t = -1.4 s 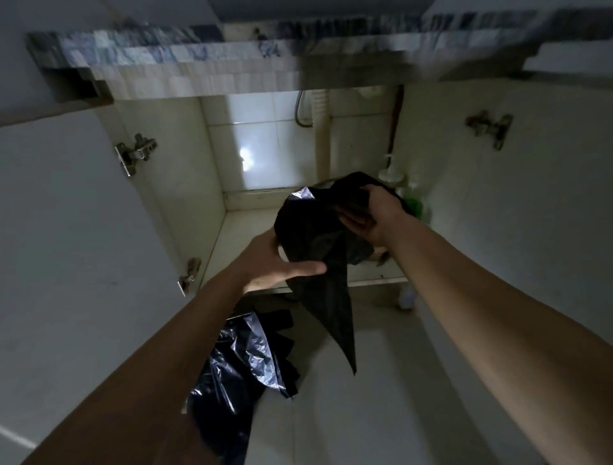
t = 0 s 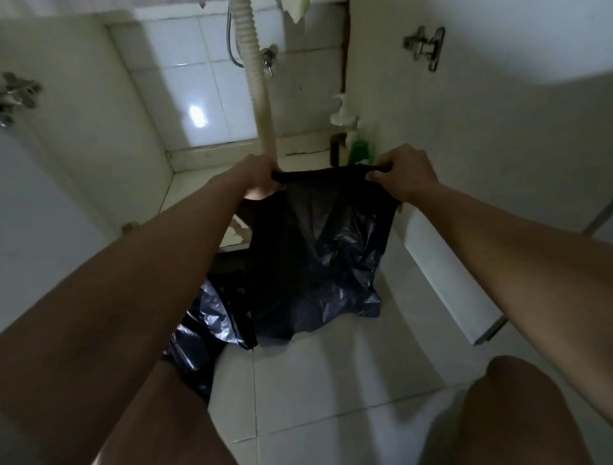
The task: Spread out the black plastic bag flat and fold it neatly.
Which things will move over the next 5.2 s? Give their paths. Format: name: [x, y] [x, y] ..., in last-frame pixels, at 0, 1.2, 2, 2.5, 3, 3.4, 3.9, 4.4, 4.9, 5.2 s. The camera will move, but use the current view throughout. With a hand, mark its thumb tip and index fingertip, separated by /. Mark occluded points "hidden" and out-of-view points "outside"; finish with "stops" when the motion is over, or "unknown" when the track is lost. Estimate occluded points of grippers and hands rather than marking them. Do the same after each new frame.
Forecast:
black plastic bag: [318, 251] [325, 323] [330, 385] [331, 390] [330, 384] stops
left hand: [284, 185]/[280, 181] [302, 369]/[291, 360] [303, 386]/[295, 358] [323, 349]/[303, 317] [325, 351]/[303, 320] [325, 351]/[303, 320] [325, 349]/[302, 320] [290, 309]/[272, 298] [292, 290]/[274, 291] [289, 292]/[275, 290]
right hand: [366, 175]/[373, 169] [384, 385]/[386, 362] [358, 390]/[361, 371] [364, 323]/[378, 314] [363, 275]/[379, 287] [370, 267]/[380, 263] [354, 338]/[353, 321] [344, 355]/[347, 332] stops

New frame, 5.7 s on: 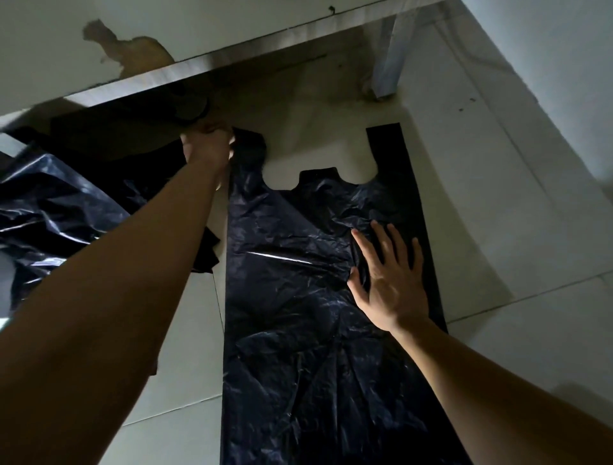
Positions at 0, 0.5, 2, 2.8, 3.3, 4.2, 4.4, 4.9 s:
black plastic bag: [330, 318] [328, 321] [316, 270] stops
black plastic bag: [62, 211] [62, 211] [31, 258] outside outside outside outside outside
left hand: [232, 134]/[226, 129] [272, 212]/[260, 195] [36, 228]/outside outside outside outside outside unknown
right hand: [356, 271]/[361, 232] [354, 269]/[359, 231] [114, 246]/[112, 218] [63, 292]/[79, 301] outside/[36, 275] [77, 256]/[71, 268] [88, 268]/[103, 282] outside/[19, 322]

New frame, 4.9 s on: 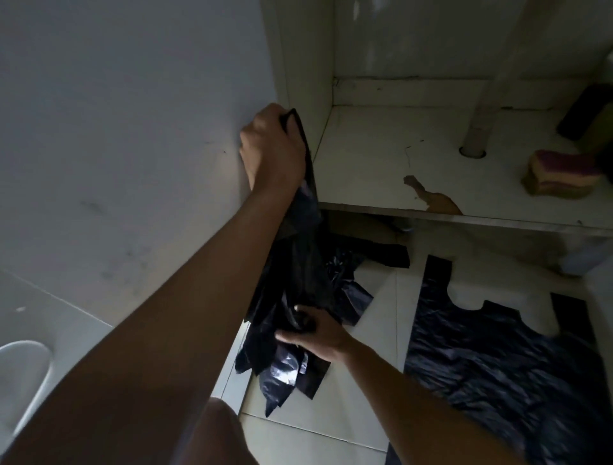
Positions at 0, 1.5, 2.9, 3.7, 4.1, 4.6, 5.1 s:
black plastic bag: [295, 249] [502, 180] outside outside outside outside outside
left hand: [286, 112]/[291, 128] [492, 92]/[502, 64] outside outside outside outside outside
right hand: [277, 336]/[292, 314] [571, 107]/[555, 101] outside outside outside outside outside

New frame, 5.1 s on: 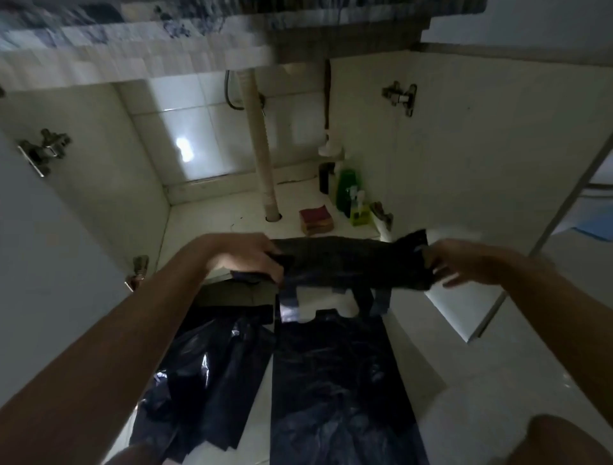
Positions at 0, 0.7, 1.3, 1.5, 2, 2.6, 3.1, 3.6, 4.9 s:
black plastic bag: [340, 264] [335, 360] [338, 381] [345, 406] [341, 404] stops
black plastic bag: [206, 383] [206, 383] [206, 383] [206, 383] [206, 383] [206, 383] [202, 374] [201, 365] [113, 299]
left hand: [283, 281]/[281, 280] [305, 417]/[298, 413] [314, 460]/[303, 448] [316, 418]/[307, 422] [307, 430]/[292, 401] [303, 426]/[292, 399] [210, 379]/[209, 374] [172, 340]/[167, 342] [85, 210]/[82, 216]
right hand: [426, 265]/[415, 264] [411, 416]/[424, 413] [439, 451]/[432, 448] [430, 428]/[417, 422] [398, 459]/[390, 416] [354, 449]/[351, 411] [347, 435]/[346, 403] [253, 393]/[264, 348] [145, 327]/[150, 333]

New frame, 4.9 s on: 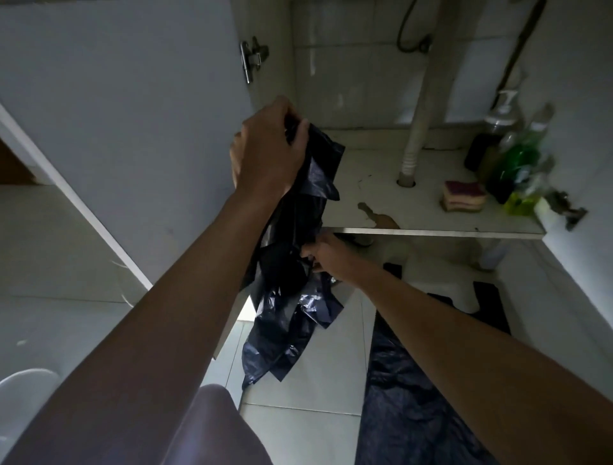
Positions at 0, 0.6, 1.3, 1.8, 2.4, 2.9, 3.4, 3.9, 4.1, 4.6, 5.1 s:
black plastic bag: [292, 216] [298, 216] [401, 232] [441, 258] [527, 249] [516, 258] [552, 206] [550, 311] [529, 338] [488, 372] [486, 396]
left hand: [304, 116]/[294, 123] [305, 116]/[293, 121] [401, 187]/[380, 187] [500, 162]/[471, 194] [474, 168]/[465, 161] [447, 177]/[438, 172] [489, 87]/[482, 89] [453, 344]/[448, 338] [437, 377]/[425, 364] [416, 418]/[407, 407] [411, 451]/[396, 441]
right hand: [300, 253]/[303, 260] [318, 232]/[308, 232] [443, 221]/[470, 187] [502, 200]/[505, 181] [606, 159]/[603, 158] outside outside outside outside/[605, 423] outside outside

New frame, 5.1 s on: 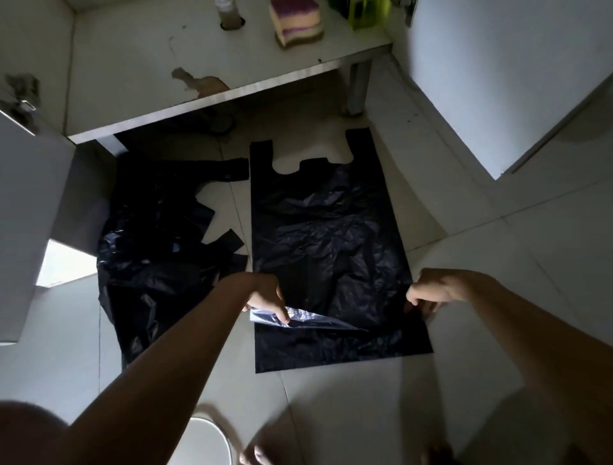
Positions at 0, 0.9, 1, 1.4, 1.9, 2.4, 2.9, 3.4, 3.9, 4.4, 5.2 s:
black plastic bag: [330, 244] [330, 259] [323, 256] [315, 251] stops
black plastic bag: [158, 288] [158, 288] [158, 288] [121, 309] outside [48, 96] outside outside outside outside outside
left hand: [291, 320]/[281, 316] [290, 298]/[288, 271] [277, 287]/[270, 259] [178, 286]/[171, 274] [71, 158]/[77, 166] [78, 30]/[74, 36] [330, 37]/[261, 31] [249, 80]/[247, 91] outside outside outside
right hand: [414, 302]/[415, 306] [378, 299]/[371, 275] [367, 291]/[363, 267] [266, 292]/[259, 268] [146, 234]/[167, 235] outside/[181, 1] outside outside outside outside outside

